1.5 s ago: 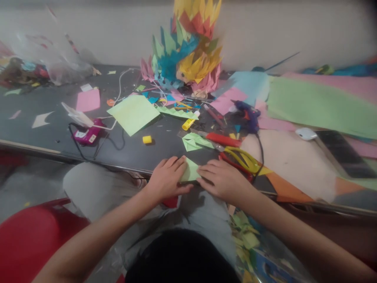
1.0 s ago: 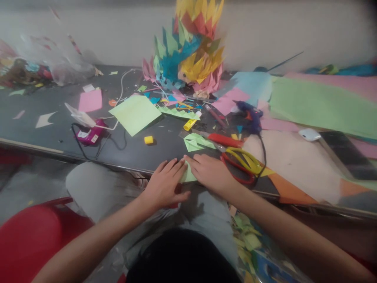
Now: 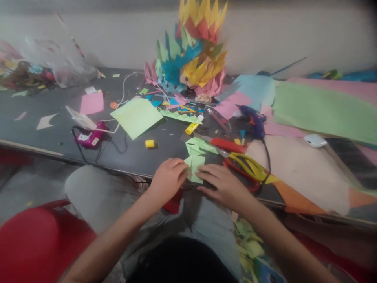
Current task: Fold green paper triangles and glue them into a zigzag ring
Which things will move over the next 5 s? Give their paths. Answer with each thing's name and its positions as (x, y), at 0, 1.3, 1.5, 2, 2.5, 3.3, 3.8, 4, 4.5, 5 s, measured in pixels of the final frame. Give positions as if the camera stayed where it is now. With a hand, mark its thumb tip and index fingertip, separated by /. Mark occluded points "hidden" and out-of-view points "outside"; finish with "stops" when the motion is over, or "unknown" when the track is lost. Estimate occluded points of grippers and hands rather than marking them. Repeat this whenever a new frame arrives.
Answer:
left hand: (189, 170)/(189, 169) (191, 177)/(191, 172) (191, 178)/(190, 176) (194, 189)/(193, 182) (193, 188)/(193, 180) (186, 171)/(187, 172) (188, 181)/(188, 174) (187, 180)/(189, 175) (187, 182)/(188, 175) (188, 189)/(193, 181)
right hand: (199, 187)/(194, 176) (193, 169)/(197, 173) (193, 170)/(197, 172) (192, 171)/(197, 171) (205, 171)/(203, 170) (199, 187)/(194, 180) (195, 175)/(196, 179) stops

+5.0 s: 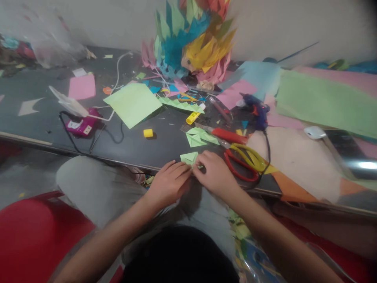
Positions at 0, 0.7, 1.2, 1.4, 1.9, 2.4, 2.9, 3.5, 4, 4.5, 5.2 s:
light green origami paper: (189, 160) (191, 161) (192, 160) (192, 160) (191, 159) (192, 161) (192, 160) (199, 153) (199, 153) (198, 152) (195, 155)
left hand: (189, 179)/(194, 172) (191, 176)/(193, 172) (195, 177)/(199, 170) (195, 177)/(199, 170) (194, 178)/(198, 169) (196, 179)/(198, 170) (195, 181)/(198, 171) (196, 187)/(200, 164) (183, 187)/(193, 166) (194, 180)/(196, 163) (196, 168)/(197, 163)
right hand: (196, 164)/(197, 169) (201, 167)/(204, 172) (201, 165)/(204, 170) (202, 165)/(206, 170) (200, 165)/(204, 170) (201, 165)/(207, 165) (208, 167)/(205, 166) (207, 172)/(201, 164) (207, 172)/(201, 163) (205, 165)/(199, 160) (200, 163)/(195, 160)

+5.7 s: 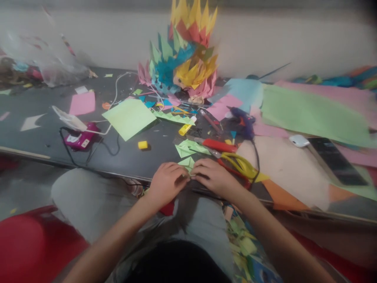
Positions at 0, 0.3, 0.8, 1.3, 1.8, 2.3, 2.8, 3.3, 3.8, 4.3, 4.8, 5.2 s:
light green origami paper: (187, 166) (189, 167) (189, 167) (189, 166) (188, 168) (192, 167) (194, 167) (191, 171) (188, 177) stops
left hand: (189, 179)/(188, 178) (192, 181)/(189, 181) (190, 178)/(189, 180) (190, 183)/(192, 181) (188, 193)/(191, 183) (188, 185)/(194, 175) (188, 175)/(190, 173) (192, 167)/(190, 172) (184, 161)/(181, 168) (180, 170)/(181, 170) stops
right hand: (193, 176)/(190, 175) (199, 181)/(195, 182) (198, 174)/(200, 177) (197, 173)/(199, 176) (199, 175)/(201, 175) (205, 172)/(203, 175) (203, 172)/(201, 174) (187, 184)/(192, 168) (194, 167)/(186, 163) (189, 167)/(183, 158) (190, 167)/(187, 165) (192, 167)/(187, 170)

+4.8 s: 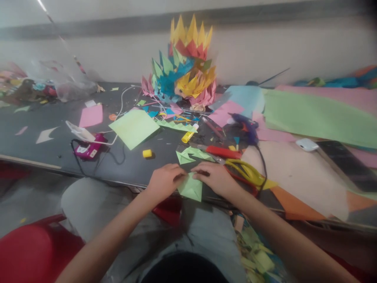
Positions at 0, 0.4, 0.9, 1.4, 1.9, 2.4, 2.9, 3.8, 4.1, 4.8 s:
light green origami paper: (191, 186) (191, 187) (191, 188) (192, 188) (191, 188) (191, 187) (190, 186) (186, 185) (185, 181) (189, 174)
left hand: (183, 176)/(185, 177) (183, 177)/(185, 178) (184, 177)/(184, 178) (188, 184)/(187, 177) (186, 181)/(186, 178) (186, 180)/(184, 178) (182, 176)/(185, 174) (181, 174)/(181, 175) (181, 175)/(181, 175) (191, 188)/(188, 189)
right hand: (193, 175)/(190, 173) (196, 175)/(190, 178) (196, 179)/(189, 177) (195, 179)/(189, 178) (196, 178)/(189, 177) (199, 178)/(191, 178) (205, 178)/(196, 178) (193, 187)/(188, 179) (191, 186)/(189, 183) (198, 188)/(196, 190)

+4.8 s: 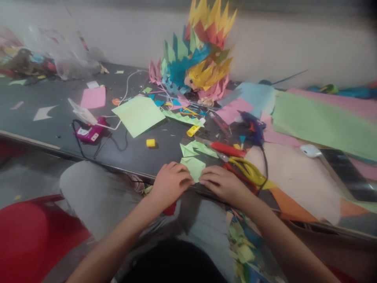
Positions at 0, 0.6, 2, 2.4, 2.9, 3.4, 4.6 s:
light green origami paper: (193, 167) (194, 167) (188, 167) (193, 175) (191, 178) (190, 178) (192, 175)
left hand: (194, 181)/(191, 182) (194, 180)/(192, 180) (192, 172)/(196, 162) (180, 161)/(182, 159) (184, 172)/(184, 173) (183, 168)/(186, 165) (183, 168)/(186, 162)
right hand: (202, 181)/(199, 183) (200, 174)/(203, 177) (191, 179)/(190, 168) (199, 167)/(194, 164) (197, 166)/(190, 165) (197, 168)/(190, 168) (198, 166)/(195, 163)

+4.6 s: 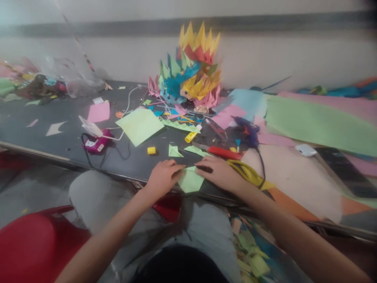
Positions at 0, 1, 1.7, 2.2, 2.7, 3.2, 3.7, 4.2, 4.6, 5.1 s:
light green origami paper: (191, 179) (189, 180) (188, 182) (185, 181) (185, 179) (184, 178) (183, 177) (182, 172) stops
left hand: (182, 173)/(185, 167) (185, 172)/(183, 173) (181, 171)/(175, 177) (177, 172)/(178, 173) (178, 178)/(177, 177) (173, 182)/(176, 178) (176, 176)/(177, 177) (183, 185)/(182, 183) (183, 186)/(182, 186) (180, 178)/(181, 179)
right hand: (196, 170)/(194, 167) (196, 174)/(200, 180) (191, 176)/(184, 170) (188, 174)/(184, 171) (186, 172)/(181, 166) (187, 167)/(182, 165) (191, 192)/(184, 182) (188, 189)/(184, 185) (191, 186)/(187, 182) (186, 179)/(184, 178)

